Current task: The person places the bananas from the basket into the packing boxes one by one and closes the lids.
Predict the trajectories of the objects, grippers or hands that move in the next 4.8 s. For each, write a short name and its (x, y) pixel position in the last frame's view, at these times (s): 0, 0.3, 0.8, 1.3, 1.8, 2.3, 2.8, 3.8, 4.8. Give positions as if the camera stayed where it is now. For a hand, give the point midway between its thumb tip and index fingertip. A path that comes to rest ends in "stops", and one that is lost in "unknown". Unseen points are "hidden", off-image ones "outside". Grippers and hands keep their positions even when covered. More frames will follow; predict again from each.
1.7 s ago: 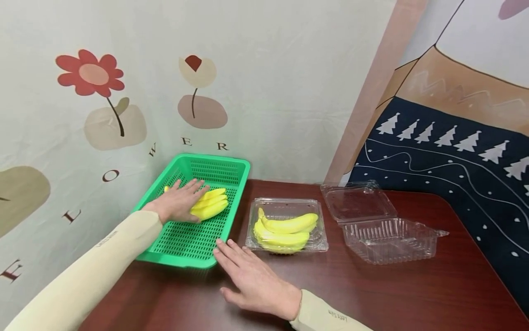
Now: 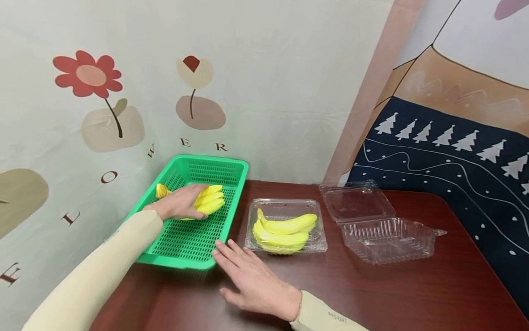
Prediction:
bunch of yellow bananas: (203, 200) (202, 196) (210, 186) (242, 183) (271, 188) (308, 196) (322, 202) (351, 213) (379, 241)
left hand: (199, 200) (200, 196) (210, 188) (245, 186) (274, 190) (309, 199) (324, 205) (351, 216) (377, 244)

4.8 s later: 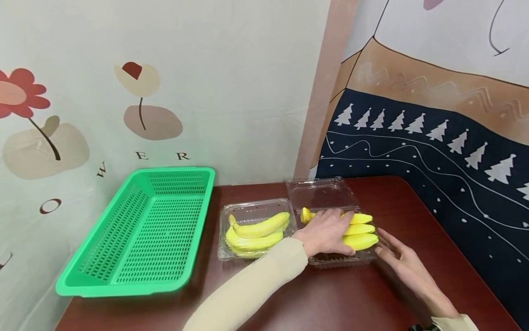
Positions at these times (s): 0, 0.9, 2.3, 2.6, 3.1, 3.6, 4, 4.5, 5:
bunch of yellow bananas: (350, 231) (344, 239) (343, 239) (346, 240) (345, 235) (344, 240) (343, 239) (343, 234) (344, 245)
left hand: (348, 234) (337, 239) (307, 230) (310, 230) (312, 232) (310, 234) (306, 230) (324, 241) (320, 244)

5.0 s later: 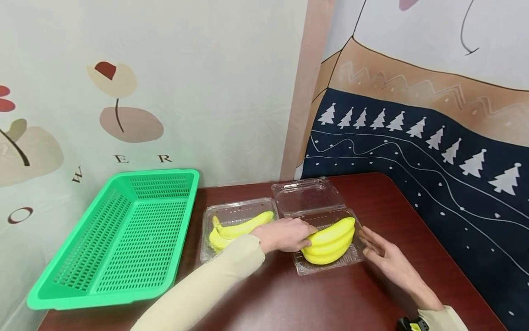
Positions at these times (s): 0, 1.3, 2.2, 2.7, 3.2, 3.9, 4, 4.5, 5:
clear plastic clamshell box: (320, 227) (320, 227) (320, 227) (324, 224) (328, 223) (330, 223) (329, 223) (327, 225) (304, 231)
left hand: (307, 242) (278, 211) (272, 216) (272, 216) (279, 207) (283, 190) (283, 189) (281, 184) (280, 184)
right hand: (355, 238) (344, 198) (332, 199) (333, 198) (342, 198) (346, 198) (347, 198) (355, 192) (362, 189)

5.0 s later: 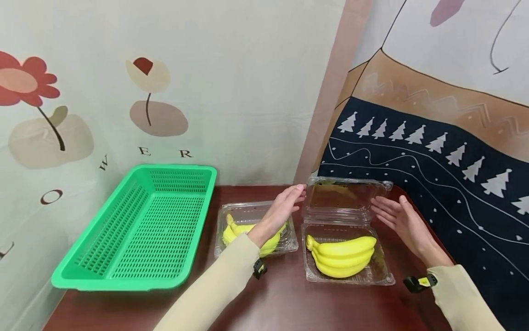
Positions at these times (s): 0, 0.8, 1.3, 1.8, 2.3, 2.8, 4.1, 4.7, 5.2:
clear plastic clamshell box: (346, 232) (350, 242) (352, 248) (352, 252) (350, 251) (348, 251) stops
left hand: (298, 187) (303, 210) (309, 232) (313, 254) (309, 268) (308, 275) (305, 271) (302, 266) (302, 260)
right hand: (379, 198) (389, 211) (391, 222) unknown

